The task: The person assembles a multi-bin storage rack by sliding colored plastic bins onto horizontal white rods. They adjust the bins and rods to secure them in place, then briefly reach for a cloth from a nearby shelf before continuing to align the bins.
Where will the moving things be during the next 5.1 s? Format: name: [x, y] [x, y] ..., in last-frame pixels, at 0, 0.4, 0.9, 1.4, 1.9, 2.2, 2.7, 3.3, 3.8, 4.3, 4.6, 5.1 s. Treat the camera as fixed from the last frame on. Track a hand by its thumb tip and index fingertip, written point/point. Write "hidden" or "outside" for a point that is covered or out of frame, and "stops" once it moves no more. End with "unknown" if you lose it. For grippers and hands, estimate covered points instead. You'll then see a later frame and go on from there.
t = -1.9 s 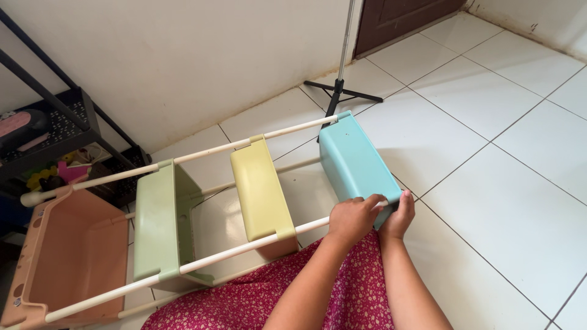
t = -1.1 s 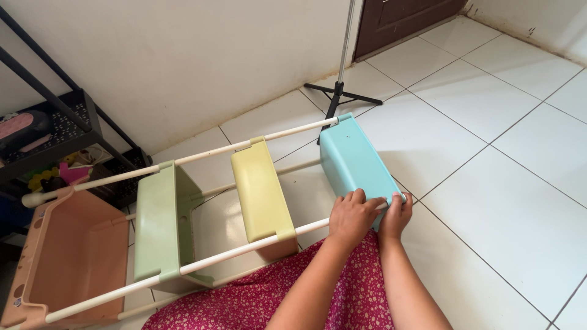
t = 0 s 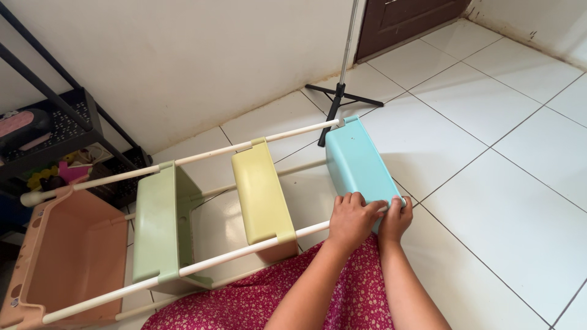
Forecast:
blue plastic bin: [361, 169] [361, 168] [361, 168] [360, 167] [358, 167] [354, 167] [350, 164] [353, 169] [351, 170] [349, 172] stops
left hand: [379, 214]/[383, 203] [380, 215]/[383, 202] [380, 215]/[386, 201] [380, 215]/[385, 202] [377, 215]/[378, 206] [376, 214]/[378, 204] [376, 215]/[377, 209] [328, 192]/[326, 185] [285, 182]/[275, 159] [286, 180]/[278, 167] stops
right hand: [398, 199]/[392, 203] [404, 199]/[391, 202] [405, 199]/[392, 201] [405, 199]/[391, 201] [392, 181]/[395, 166] [369, 168]/[375, 149] [366, 172]/[369, 153] [362, 173]/[375, 148] [357, 167]/[376, 151] [346, 145]/[361, 127] [334, 142]/[356, 120] [327, 143]/[349, 121]

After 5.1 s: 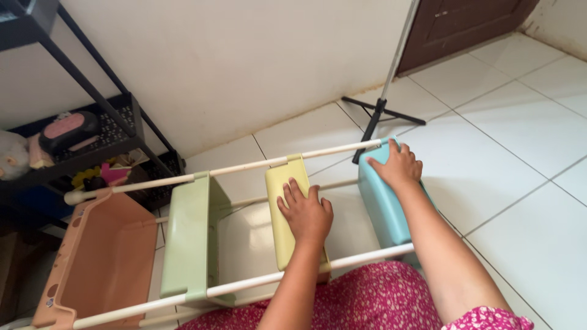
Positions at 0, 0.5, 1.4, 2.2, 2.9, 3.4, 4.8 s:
pastel multi-bin rack with white rods: [273, 218] [273, 220] [275, 220] [277, 220] [276, 219] [275, 218] [280, 207]
left hand: [323, 200]/[315, 187] [322, 201]/[314, 189] [320, 200]/[313, 190] [321, 200]/[313, 191] [321, 199]/[313, 190] [319, 197]/[312, 188] [362, 146]/[368, 139]
right hand: [367, 161]/[393, 138] [377, 143]/[380, 136] [377, 137]/[375, 138] [376, 146]/[374, 140] [375, 142]/[373, 139] [374, 142]/[373, 135] [380, 140]/[379, 135]

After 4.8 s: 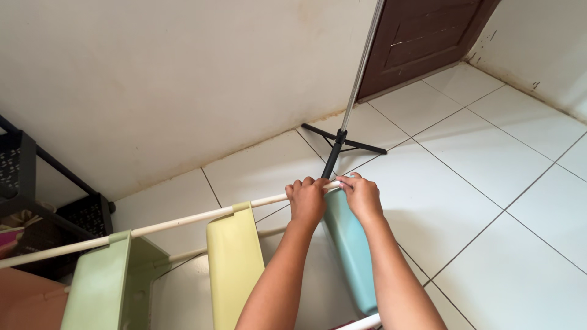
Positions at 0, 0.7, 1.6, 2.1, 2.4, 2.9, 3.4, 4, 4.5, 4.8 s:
pastel multi-bin rack with white rods: [227, 270] [227, 272] [224, 272] [220, 277] [222, 257] [227, 288] [224, 296] [224, 299] [215, 328] outside
blue plastic bin: [353, 248] [354, 250] [353, 253] [354, 250] [362, 233] [364, 239] [364, 243] [367, 242] [392, 235] [404, 261]
left hand: [321, 191]/[327, 183] [316, 197]/[332, 183] [315, 198]/[330, 181] [308, 203]/[309, 188] [283, 234]/[286, 223] outside/[293, 315] outside/[282, 308] [294, 329]/[290, 312] [286, 300]/[293, 269] [294, 293]/[302, 263]
right hand: [340, 184]/[339, 178] [343, 183]/[343, 176] [339, 183]/[336, 178] [342, 192]/[359, 176] [364, 225]/[384, 204] [392, 273]/[413, 265] [394, 277]/[410, 277] [400, 261]/[414, 263] [416, 242]/[457, 213] [429, 242]/[473, 209]

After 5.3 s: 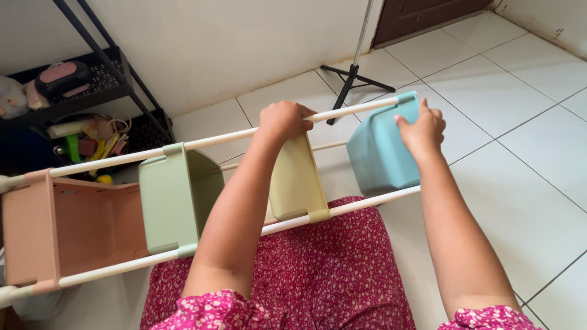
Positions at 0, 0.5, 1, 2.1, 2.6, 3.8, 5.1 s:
pastel multi-bin rack with white rods: [280, 183] [279, 169] [282, 165] [274, 156] stops
blue plastic bin: [387, 147] [384, 143] [376, 141] [383, 131] stops
left hand: [308, 126]/[313, 115] [304, 111]/[295, 101] [294, 107]/[280, 105] [399, 156]/[405, 139] [398, 155]/[404, 140] stops
right hand: [395, 120]/[426, 100] [388, 123]/[409, 105] [393, 125]/[412, 112] [422, 127]/[419, 124] [421, 133]/[428, 131] [409, 143]/[428, 138] [399, 144]/[430, 135]

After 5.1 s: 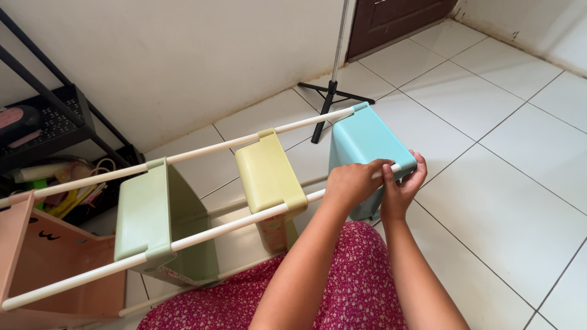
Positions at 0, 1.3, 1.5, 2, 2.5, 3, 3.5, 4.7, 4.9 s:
pastel multi-bin rack with white rods: [254, 194] [254, 195] [252, 196] [248, 191] [241, 198] [259, 197] [235, 216] [74, 208] [73, 204]
blue plastic bin: [369, 151] [367, 152] [366, 152] [363, 158] [360, 156] [363, 160] [333, 203] hidden hidden
small yellow toy duck: hidden hidden hidden hidden [109, 229] [109, 229] [109, 229] [109, 229] [108, 213]
left hand: [386, 175]/[388, 162] [384, 175]/[381, 157] [382, 175]/[379, 159] [315, 198]/[319, 179] [202, 234]/[198, 218] [233, 230]/[241, 218] [188, 226]/[179, 204] [95, 237]/[87, 227] [106, 227]/[101, 209]
right hand: [387, 166]/[416, 154] [389, 166]/[414, 156] [388, 166]/[414, 156] [383, 165]/[412, 155] [385, 155]/[406, 151] [378, 149]/[387, 149] [277, 158]/[293, 137] [24, 261]/[17, 249] [26, 263]/[21, 247]

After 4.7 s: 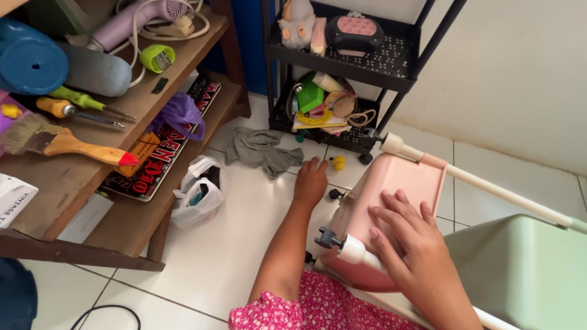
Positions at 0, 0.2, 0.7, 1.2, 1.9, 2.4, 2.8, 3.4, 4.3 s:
pastel multi-bin rack with white rods: [514, 270] [509, 260] [521, 262] [534, 261] [532, 256] [534, 255] [540, 265] outside outside
small yellow toy duck: [338, 163] [338, 161] [342, 160] [335, 101] [336, 105] hidden hidden hidden hidden
grey cloth: [261, 151] [261, 151] [261, 151] [261, 151] [261, 151] [261, 151] [267, 151] [297, 133] hidden
left hand: [322, 176]/[325, 164] [333, 175]/[344, 159] [347, 165]/[343, 147] [342, 108]/[341, 101] [297, 109]/[290, 102] [297, 91]/[302, 102] [274, 134]/[254, 127] [297, 146]/[288, 131] outside/[579, 318]
right hand: [377, 236]/[373, 213] [373, 236]/[373, 211] [378, 243]/[379, 214] [379, 247]/[381, 216] [378, 248]/[384, 217] [378, 250]/[384, 218] [382, 248]/[387, 217] [394, 268]/[396, 240] outside

